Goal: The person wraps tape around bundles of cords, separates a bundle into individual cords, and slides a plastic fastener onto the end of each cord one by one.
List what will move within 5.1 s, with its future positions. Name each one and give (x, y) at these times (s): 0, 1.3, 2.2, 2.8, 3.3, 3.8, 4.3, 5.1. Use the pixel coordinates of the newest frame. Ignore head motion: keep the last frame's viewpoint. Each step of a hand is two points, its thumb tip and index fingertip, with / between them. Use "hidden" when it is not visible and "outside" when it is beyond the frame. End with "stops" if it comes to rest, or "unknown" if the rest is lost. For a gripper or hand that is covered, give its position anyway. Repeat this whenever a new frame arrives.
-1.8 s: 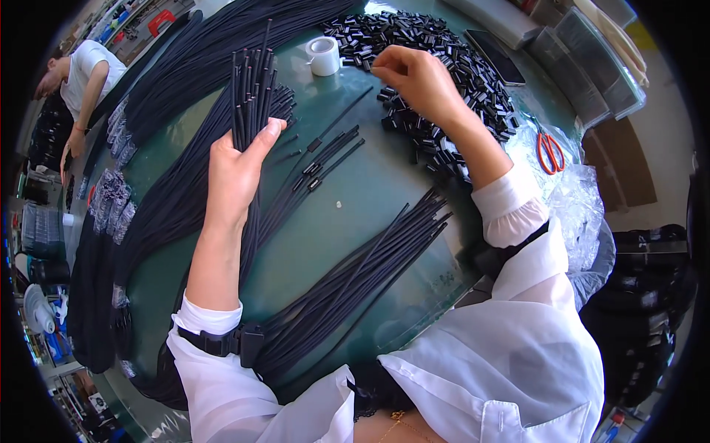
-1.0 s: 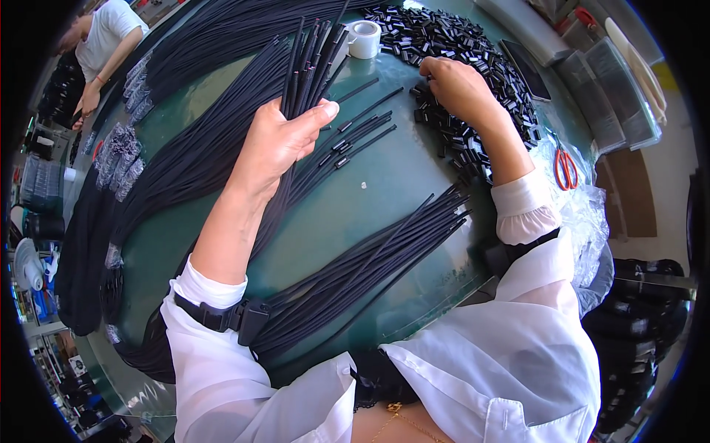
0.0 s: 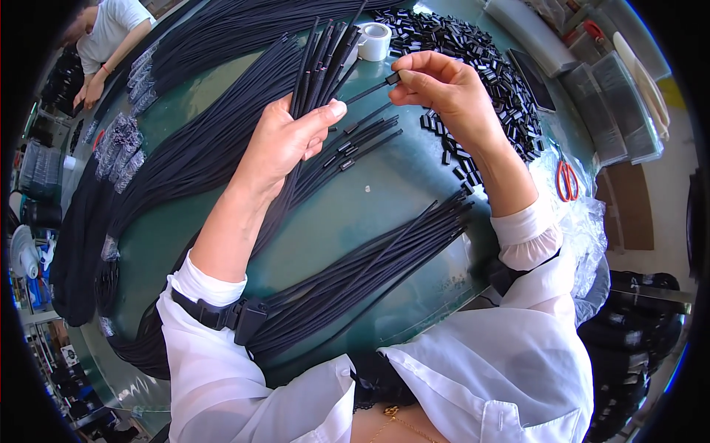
bundle of black cords: (311, 91) (312, 91) (317, 92) (300, 85) (310, 89) (348, 114) (297, 88) (298, 88)
black plastic fastener: (393, 79) (353, 128) hidden hidden hidden hidden hidden hidden
black plastic fastener: hidden hidden hidden (418, 94) (379, 95) (369, 132) hidden hidden
black cord: (366, 92) (383, 109) hidden hidden hidden hidden hidden hidden
black cord: hidden (361, 112) (378, 105) hidden hidden hidden hidden hidden
black cord: hidden hidden hidden hidden (357, 102) (398, 102) hidden hidden
left hand: (345, 105)/(343, 112) (336, 99)/(328, 108) (346, 107)/(339, 121) (330, 95)/(319, 114) (346, 111)/(322, 123) (368, 138)/(361, 144) (324, 101)/(319, 111) (336, 102)/(325, 112)
right hand: (406, 71)/(396, 65) (430, 85)/(431, 79) (358, 111)/(355, 108) (413, 96)/(409, 85) (388, 93)/(378, 91) (371, 129)/(376, 129) (407, 83)/(422, 95) (413, 61)/(406, 63)

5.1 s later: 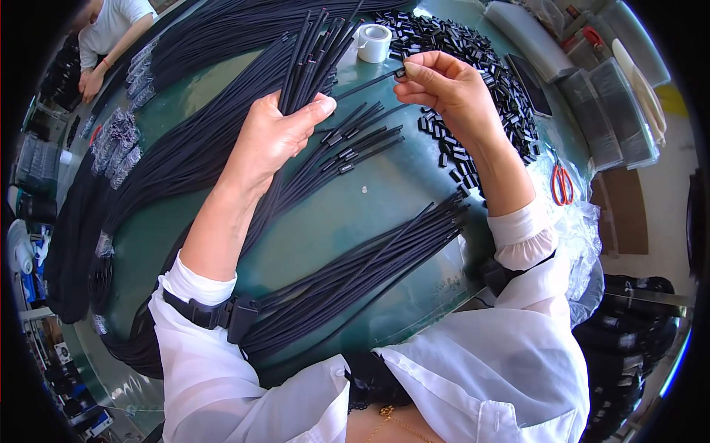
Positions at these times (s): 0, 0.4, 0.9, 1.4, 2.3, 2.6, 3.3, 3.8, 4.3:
bundle of black cords: (297, 86) (326, 96) (310, 88) (304, 90) (291, 82) (303, 86) stops
black plastic fastener: (401, 73) (350, 126) hidden hidden hidden hidden hidden hidden hidden
black plastic fastener: hidden hidden hidden hidden hidden (408, 111) (411, 77) (405, 83) (412, 79)
black cord: (364, 85) (378, 114) hidden hidden hidden hidden hidden hidden hidden
black cord: hidden hidden hidden hidden hidden (367, 83) (372, 88) (373, 96) (373, 90)
left hand: (335, 102)/(324, 111) (350, 115)/(339, 124) (338, 101)/(332, 113) (336, 105)/(329, 111) (321, 85)/(313, 107) (334, 99)/(326, 118) (338, 105)/(330, 119) stops
right hand: (412, 63)/(405, 65) (358, 117)/(358, 118) (443, 81)/(444, 70) (405, 66)/(398, 69) (422, 97)/(418, 85) (411, 115)/(414, 105) (421, 72)/(413, 71) (413, 79)/(409, 78) (421, 74)/(414, 75)

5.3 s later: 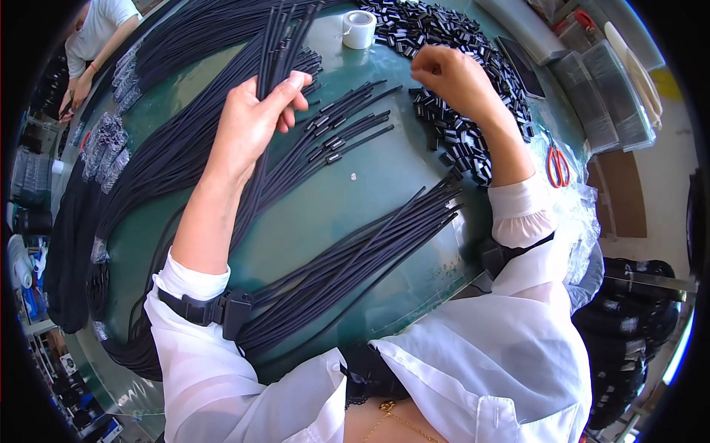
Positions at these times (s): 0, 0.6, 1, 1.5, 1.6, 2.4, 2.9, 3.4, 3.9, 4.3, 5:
bundle of black cords: (273, 70) (280, 77) (285, 76) (289, 75) (288, 75) (288, 80) (296, 67) (307, 73) (272, 68) stops
black plastic fastener: hidden (402, 47) (397, 46) (392, 49) (391, 49) (381, 56) (371, 66) (350, 87) (329, 92) hidden hidden
black cord: hidden (349, 66) (352, 66) (354, 68) (353, 67) (346, 65) (350, 70) (346, 88) (357, 75) hidden hidden
left hand: (303, 74)/(306, 85) (319, 87)/(307, 99) (319, 89)/(315, 94) (321, 91)/(311, 101) (322, 91)/(311, 101) (317, 84)/(317, 100) (327, 70)/(327, 88) (340, 84)/(337, 108) (313, 70)/(308, 88) (312, 68)/(316, 77) (319, 74)/(315, 84)
right hand: (412, 70)/(413, 63) (413, 33)/(404, 38) (412, 33)/(399, 38) (406, 36)/(393, 40) (405, 36)/(392, 40) (396, 40)/(388, 45) (381, 50)/(376, 59) (361, 71)/(362, 74) (391, 49)/(381, 59) (432, 55)/(435, 51) (410, 50)/(398, 42)

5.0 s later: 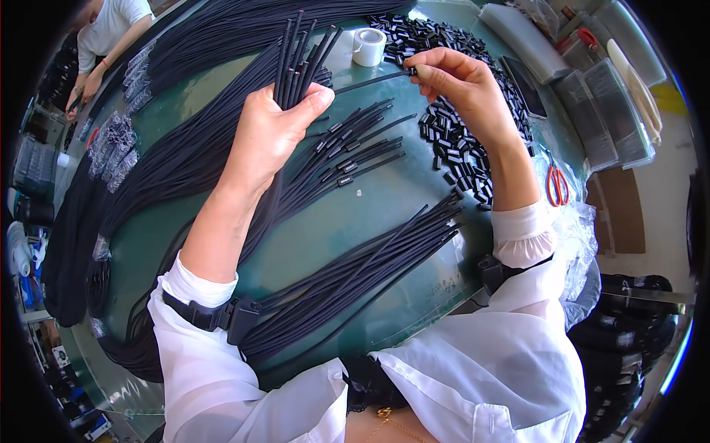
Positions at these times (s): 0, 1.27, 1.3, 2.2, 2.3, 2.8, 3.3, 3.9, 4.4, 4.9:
bundle of black cords: (291, 84) (307, 90) (308, 90) (324, 101) (318, 99) (309, 93) (308, 92) (318, 98) (304, 99) (303, 93)
black plastic fastener: hidden (443, 68) (434, 62) (352, 124) (352, 119) hidden hidden hidden hidden hidden
black plastic fastener: hidden hidden hidden hidden hidden hidden (406, 67) (374, 102) (330, 130) hidden
black cord: hidden hidden hidden hidden hidden hidden (358, 91) (360, 108) (360, 112) hidden
right hand: (419, 72)/(407, 63) (443, 70)/(444, 64) (437, 68)/(437, 63) (368, 107)/(364, 103) (360, 115)/(355, 112) (444, 65)/(445, 58) (418, 69)/(418, 64) (382, 95)/(379, 96) (405, 110)/(403, 107) (412, 77)/(415, 68)

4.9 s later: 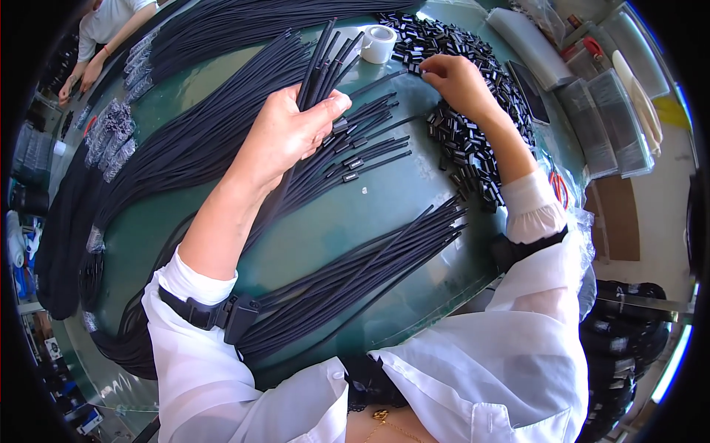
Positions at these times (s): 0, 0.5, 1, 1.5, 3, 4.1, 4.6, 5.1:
bundle of black cords: (314, 86) (322, 89) (316, 88) (338, 103) (333, 94) (322, 88) (310, 86) (322, 98)
black plastic fastener: (420, 71) (416, 72) (419, 71) (397, 109) hidden hidden hidden hidden
black plastic fastener: hidden hidden hidden hidden hidden hidden (416, 69) (385, 103)
black cord: (375, 84) (382, 85) (380, 87) (382, 115) hidden hidden hidden hidden
left hand: (348, 98)/(336, 112) (356, 103)/(344, 116) (349, 100)/(345, 113) (370, 123)/(363, 132) (362, 109)/(352, 119) (342, 100)/(342, 120) (346, 104)/(331, 113) (358, 116)/(349, 123)
right hand: (421, 76)/(425, 68) (430, 66)/(422, 70) (432, 69)/(423, 67) (407, 110)/(405, 105) (413, 88)/(406, 86) (431, 71)/(431, 64) (415, 70)/(410, 70) (393, 101)/(388, 102)

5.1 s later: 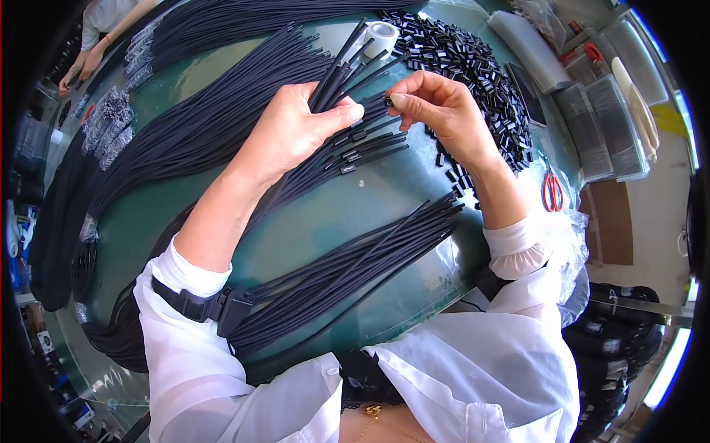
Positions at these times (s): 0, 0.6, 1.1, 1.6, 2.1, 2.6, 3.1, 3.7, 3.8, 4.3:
bundle of black cords: (327, 92) (351, 96) (319, 72) (308, 76) (312, 79) (327, 88) (314, 78) (320, 86) (333, 94) (318, 75)
black plastic fastener: (388, 101) (363, 123) hidden hidden hidden hidden hidden hidden hidden hidden
black plastic fastener: hidden hidden hidden hidden hidden hidden (409, 46) (401, 88) (372, 106) hidden
black cord: (373, 105) (387, 117) hidden hidden hidden hidden hidden hidden hidden hidden
black cord: hidden hidden hidden hidden hidden hidden hidden (376, 97) (366, 108) hidden
left hand: (362, 111)/(352, 118) (372, 117)/(364, 134) (340, 88)/(331, 101) (340, 88)/(330, 97) (346, 95)/(336, 101) (353, 98)/(347, 120) (344, 91)/(333, 107) (355, 103)/(342, 113) (363, 111)/(351, 122) (338, 84)/(340, 104)
right hand: (396, 99)/(391, 99) (376, 115)/(368, 119) (417, 83)/(421, 75) (419, 59)/(410, 58) (420, 68)/(409, 69) (401, 104)/(388, 106) (407, 51)/(407, 44) (403, 87)/(398, 83) (386, 105)/(380, 95) (419, 91)/(411, 81)

